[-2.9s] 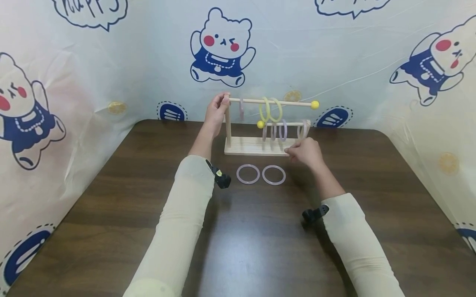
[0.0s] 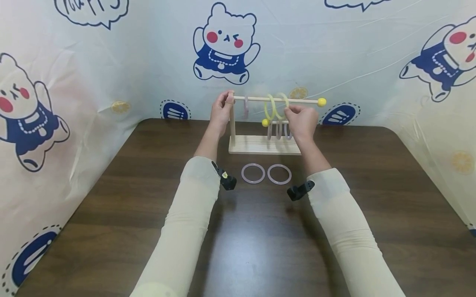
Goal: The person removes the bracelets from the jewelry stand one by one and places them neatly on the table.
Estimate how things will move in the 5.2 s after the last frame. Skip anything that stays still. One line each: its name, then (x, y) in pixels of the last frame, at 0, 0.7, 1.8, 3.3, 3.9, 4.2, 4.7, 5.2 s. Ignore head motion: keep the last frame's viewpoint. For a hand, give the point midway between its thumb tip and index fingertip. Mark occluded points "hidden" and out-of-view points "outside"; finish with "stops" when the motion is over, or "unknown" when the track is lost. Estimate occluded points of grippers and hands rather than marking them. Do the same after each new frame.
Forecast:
yellow bracelet: (281, 107) (285, 108) (289, 107) (297, 107) (300, 107) (301, 107) (307, 107) (310, 107)
right hand: (280, 106) (284, 107) (289, 107) (296, 105) (300, 107) (302, 107) (307, 107) (311, 107)

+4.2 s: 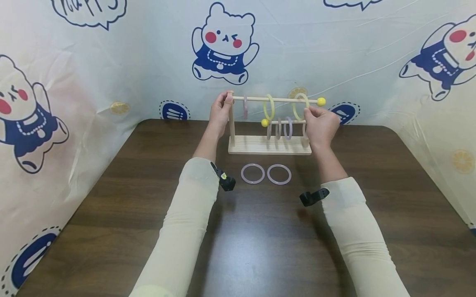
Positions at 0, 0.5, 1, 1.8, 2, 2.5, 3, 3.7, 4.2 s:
yellow bracelet: (300, 107) (306, 107) (309, 107) (313, 107) (314, 108) (317, 108) (321, 108) (328, 111) (332, 111)
right hand: (301, 107) (306, 106) (310, 107) (314, 108) (315, 107) (319, 108) (322, 109) (327, 111) (333, 111)

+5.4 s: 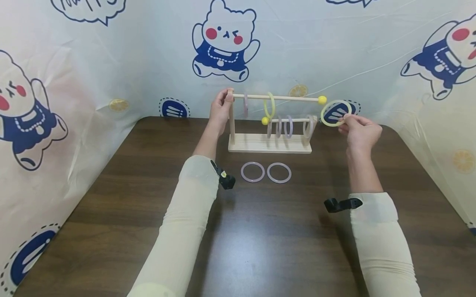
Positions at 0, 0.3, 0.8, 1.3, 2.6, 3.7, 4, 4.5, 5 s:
yellow bracelet: (336, 113) (332, 116) (323, 125) (318, 134) (310, 158) (307, 169) stops
right hand: (337, 113) (335, 118) (327, 125) (322, 134) (313, 152) (310, 163) (309, 164) (309, 165) (311, 169)

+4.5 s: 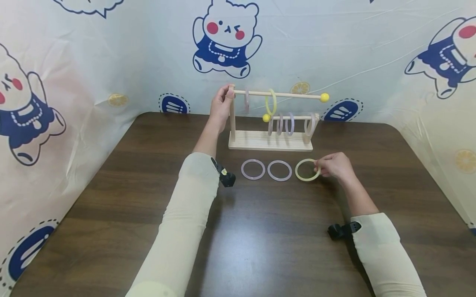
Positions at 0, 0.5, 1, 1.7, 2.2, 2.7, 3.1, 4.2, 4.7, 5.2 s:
right hand: (310, 164) (312, 168) (312, 170) (313, 170) (311, 167) (304, 157) (300, 148) (290, 133) (285, 123) (276, 114)

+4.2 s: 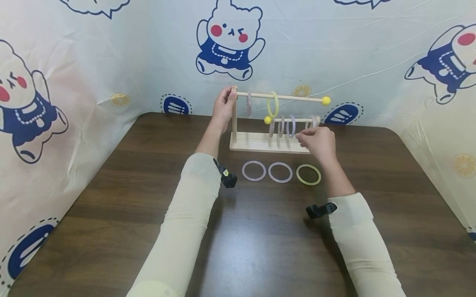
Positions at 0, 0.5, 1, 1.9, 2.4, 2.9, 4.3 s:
yellow bracelet: (273, 104) (273, 104) (273, 104) (274, 104) (275, 105) (275, 105) (284, 105)
right hand: (292, 135) (287, 125) (278, 116) (269, 109) (272, 105) (272, 104) (281, 105)

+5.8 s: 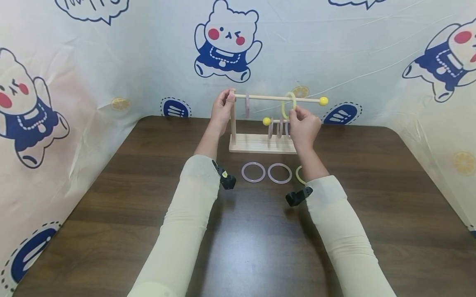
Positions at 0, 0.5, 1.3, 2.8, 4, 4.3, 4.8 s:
yellow bracelet: (289, 106) (293, 105) (299, 105) (308, 103) (317, 104) stops
right hand: (287, 107) (291, 107) (296, 107) (304, 105) (314, 106) stops

